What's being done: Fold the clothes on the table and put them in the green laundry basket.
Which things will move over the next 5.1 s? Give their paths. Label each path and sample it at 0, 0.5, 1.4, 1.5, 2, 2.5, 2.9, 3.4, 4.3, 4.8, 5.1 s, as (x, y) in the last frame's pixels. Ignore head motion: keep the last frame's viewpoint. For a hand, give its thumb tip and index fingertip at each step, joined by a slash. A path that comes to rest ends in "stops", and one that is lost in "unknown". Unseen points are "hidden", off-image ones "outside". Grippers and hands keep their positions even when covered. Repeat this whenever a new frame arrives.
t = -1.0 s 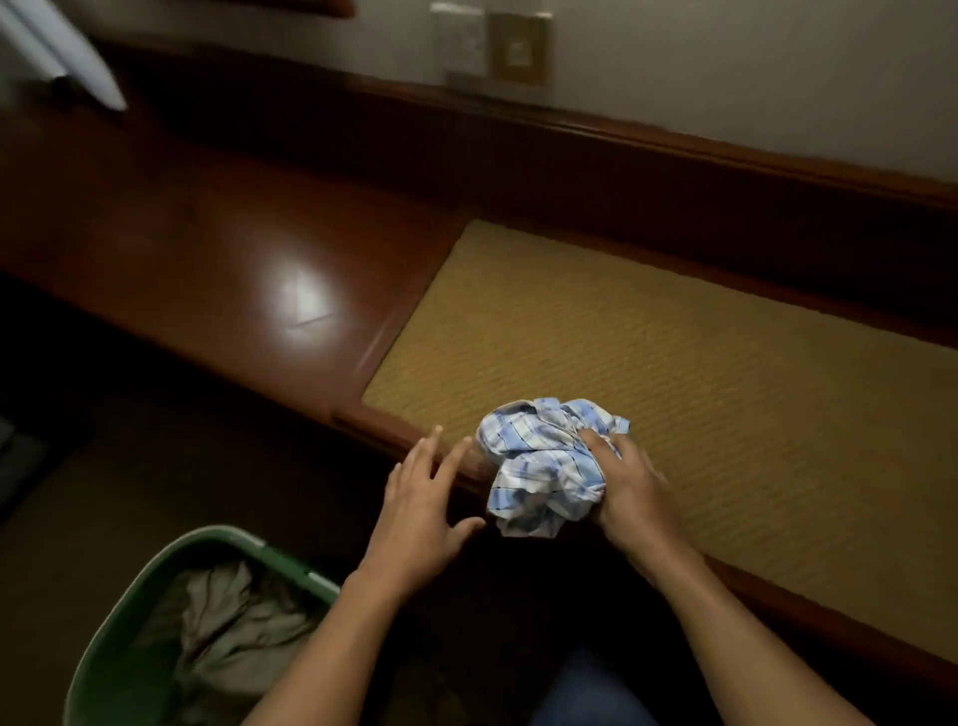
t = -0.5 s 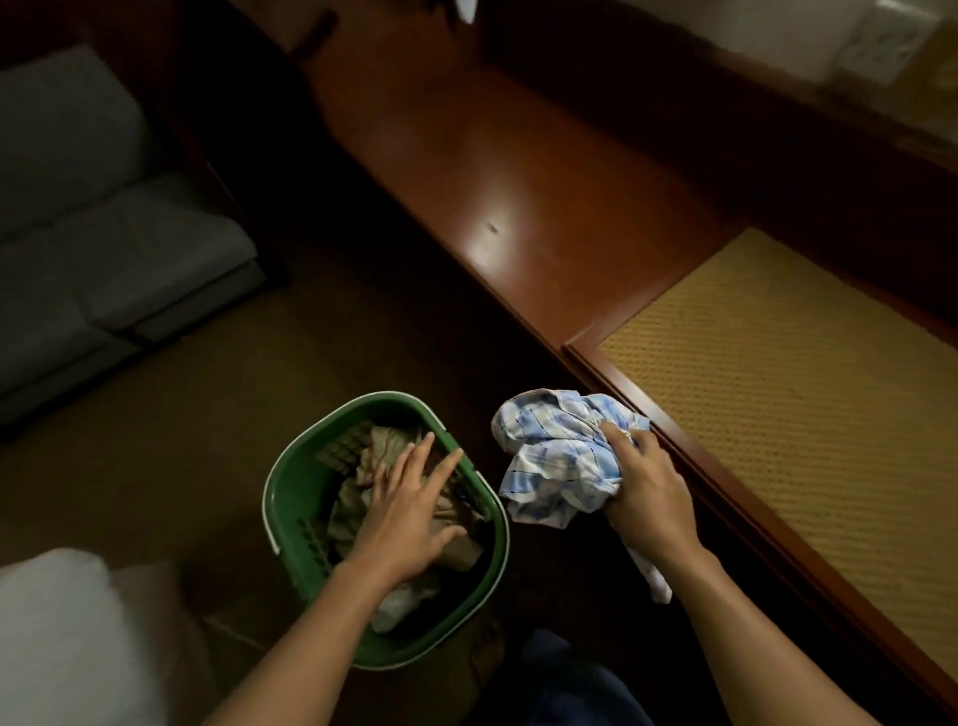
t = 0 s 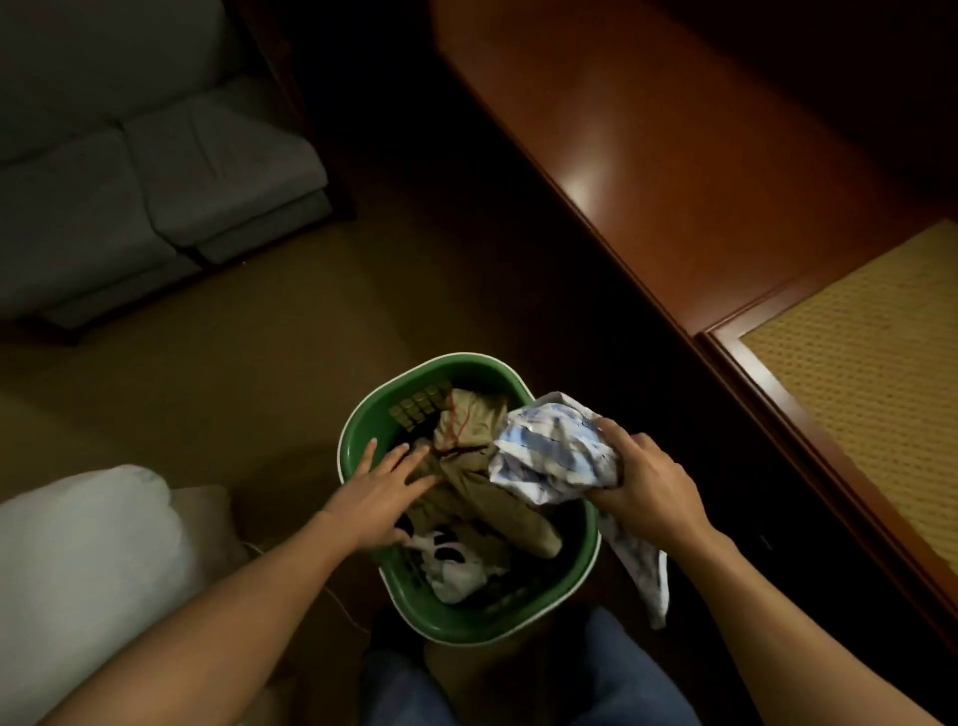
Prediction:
blue and white plaid garment: (551, 449) (439, 469) (431, 490) (431, 490) (431, 509) (435, 513) (432, 501) stops
left hand: (410, 539)/(438, 467) (352, 494)/(374, 474) (416, 476)/(452, 437) (423, 469)/(467, 434) (447, 484)/(486, 447) (448, 489)/(487, 455) (392, 470)/(466, 427) (343, 489)/(414, 402) (374, 375)/(391, 355) (414, 381)/(420, 378) (440, 362)/(438, 367)
right hand: (581, 488)/(596, 417) (431, 511)/(442, 454) (432, 526)/(486, 494) (427, 509)/(497, 485) (448, 507)/(502, 486) (459, 506)/(501, 481) (417, 509)/(494, 486) (366, 520)/(468, 511) (472, 590)/(523, 601) (554, 611)/(561, 612) (557, 586)/(560, 597)

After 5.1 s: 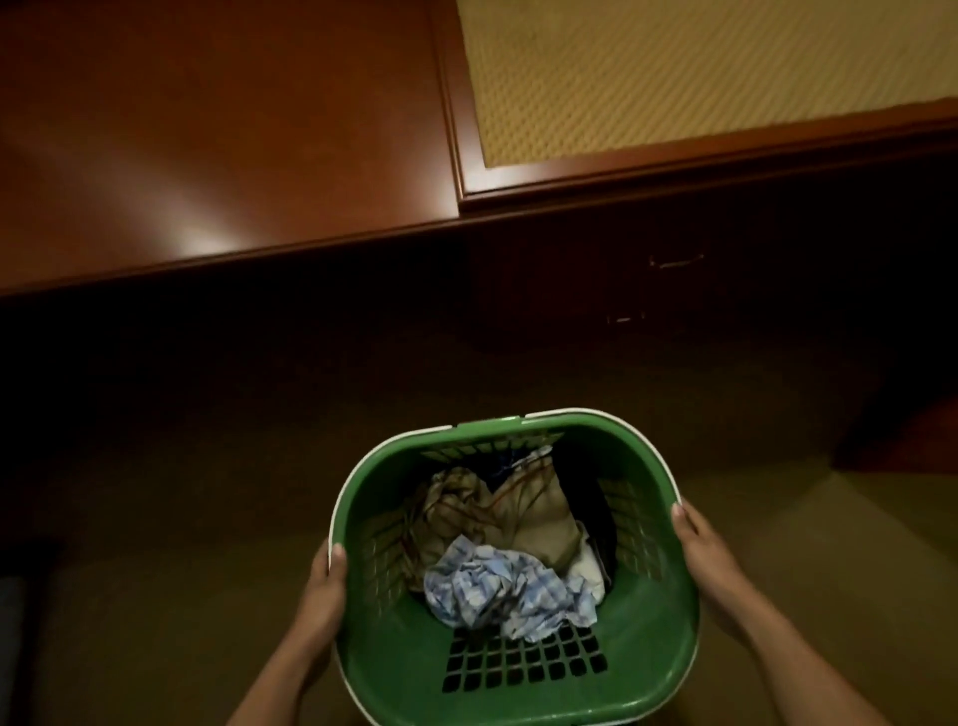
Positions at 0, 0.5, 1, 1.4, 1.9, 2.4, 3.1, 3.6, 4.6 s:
blue and white plaid garment: (501, 590) (506, 633) outside outside outside outside outside outside outside
green laundry basket: (513, 572) (520, 599) outside outside outside outside outside outside outside
left hand: (339, 538)/(344, 536) (272, 577)/(295, 562) outside outside unknown
right hand: (669, 501)/(670, 496) (741, 501)/(720, 479) unknown

